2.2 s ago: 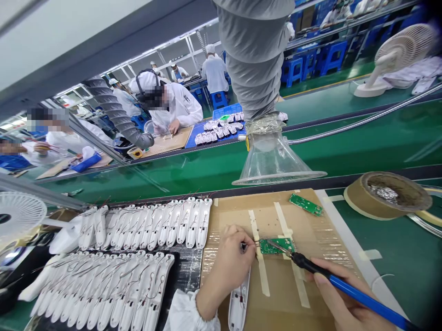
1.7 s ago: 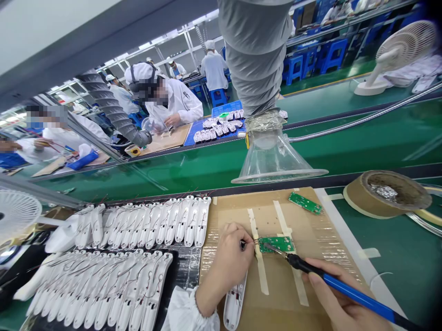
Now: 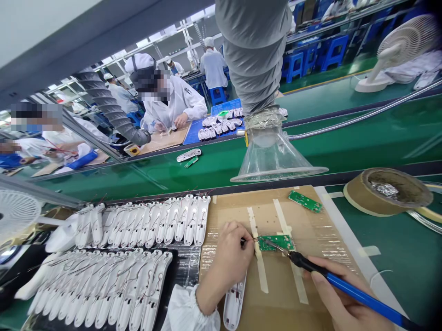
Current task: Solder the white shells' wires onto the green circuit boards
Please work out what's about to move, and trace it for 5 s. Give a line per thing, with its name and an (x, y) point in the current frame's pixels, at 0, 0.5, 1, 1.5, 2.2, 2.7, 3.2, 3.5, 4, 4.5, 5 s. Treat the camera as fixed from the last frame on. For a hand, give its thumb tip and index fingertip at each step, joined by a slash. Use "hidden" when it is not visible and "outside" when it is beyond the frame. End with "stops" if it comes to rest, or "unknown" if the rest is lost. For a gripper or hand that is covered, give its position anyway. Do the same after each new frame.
right hand: (313, 268)/(308, 261) (313, 270)/(305, 263) (299, 258)/(303, 248) (312, 270)/(305, 262) (316, 269)/(311, 261) (314, 273)/(307, 267) (305, 268)/(305, 260) (303, 265)/(305, 255) (303, 261)/(305, 252) (310, 271)/(303, 263) (314, 272)/(307, 264)

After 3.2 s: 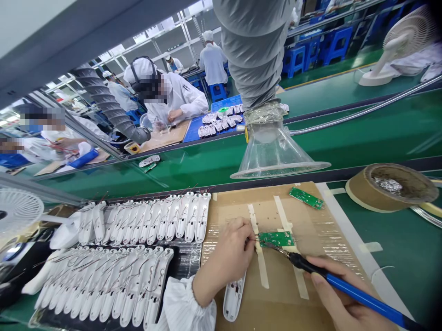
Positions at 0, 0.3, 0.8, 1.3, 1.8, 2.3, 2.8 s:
blue soldering iron: (327, 276) (329, 275) (323, 273) (322, 273) (327, 273) (324, 279) (288, 296)
white shell with wires: (235, 288) (235, 288) (240, 288) (240, 288) (240, 288) (241, 283) (261, 289)
left hand: (249, 241)/(253, 245) (248, 241)/(253, 245) (249, 240)/(253, 247) (248, 240)/(253, 246) (249, 239)/(253, 246) (234, 269)/(245, 245) (250, 284)/(263, 270)
right hand: (306, 264)/(306, 256) (303, 261)/(306, 251) (304, 257)/(305, 248) (310, 267)/(304, 259) (315, 267)/(308, 260) (314, 279)/(304, 268) (276, 297)/(268, 290)

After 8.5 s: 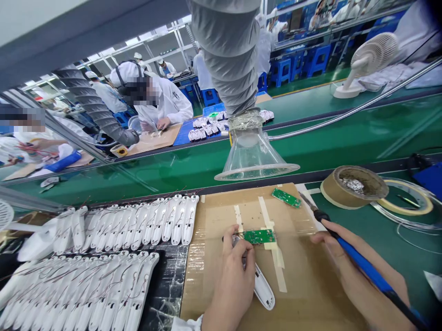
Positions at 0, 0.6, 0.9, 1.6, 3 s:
blue soldering iron: hidden (303, 210) (292, 228) (285, 244) (272, 236)
white shell with wires: (257, 279) (217, 181) (209, 173) stops
green circuit board: (259, 236) (210, 167) (201, 166) stops
green circuit board: (286, 198) (284, 201) (267, 224) (258, 242) (251, 242)
white shell with wires: (189, 220) (188, 218) (187, 217) (218, 245) (225, 296)
left hand: (245, 249)/(254, 256) (207, 178)/(206, 171) (193, 213)/(196, 212) (215, 252)/(218, 248) (243, 248)/(245, 259)

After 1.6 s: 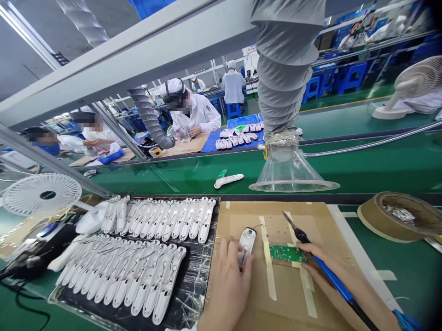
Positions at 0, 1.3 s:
blue soldering iron: (318, 261) (305, 248)
white shell with wires: (245, 248) (258, 294)
left hand: (242, 254)/(244, 251) (276, 254)/(278, 265)
right hand: (306, 263)/(294, 246) (288, 247)/(288, 240)

